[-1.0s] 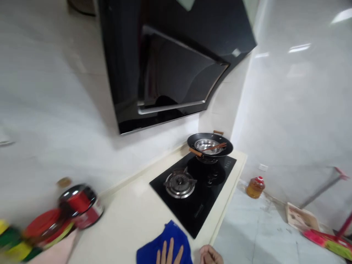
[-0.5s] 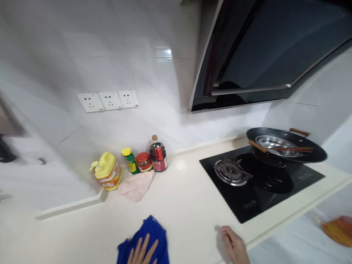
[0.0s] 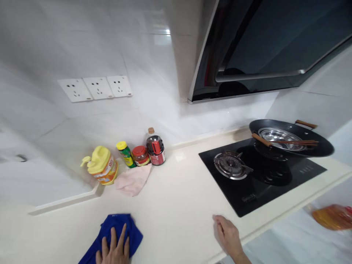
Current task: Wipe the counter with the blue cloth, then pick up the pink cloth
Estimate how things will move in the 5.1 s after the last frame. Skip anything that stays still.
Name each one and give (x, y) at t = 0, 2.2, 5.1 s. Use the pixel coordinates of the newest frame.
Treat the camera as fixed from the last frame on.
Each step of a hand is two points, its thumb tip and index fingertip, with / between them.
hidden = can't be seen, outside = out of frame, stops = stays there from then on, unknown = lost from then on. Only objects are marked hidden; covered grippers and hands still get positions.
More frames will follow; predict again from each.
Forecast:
blue cloth: (113, 241) (131, 236) (154, 236)
pink cloth: (134, 180) (134, 180) (167, 161)
left hand: (125, 241)/(123, 227) (151, 228)/(149, 214) (150, 136)/(147, 133)

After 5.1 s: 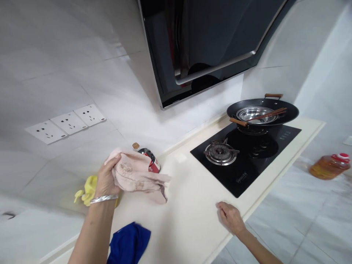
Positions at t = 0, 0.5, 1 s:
pink cloth: (139, 176) (163, 202) (183, 197)
left hand: (124, 156)/(122, 154) (149, 153)/(151, 154) (159, 160)/(160, 160)
right hand: (223, 210)/(218, 209) (186, 217)/(192, 181) (215, 178)/(213, 186)

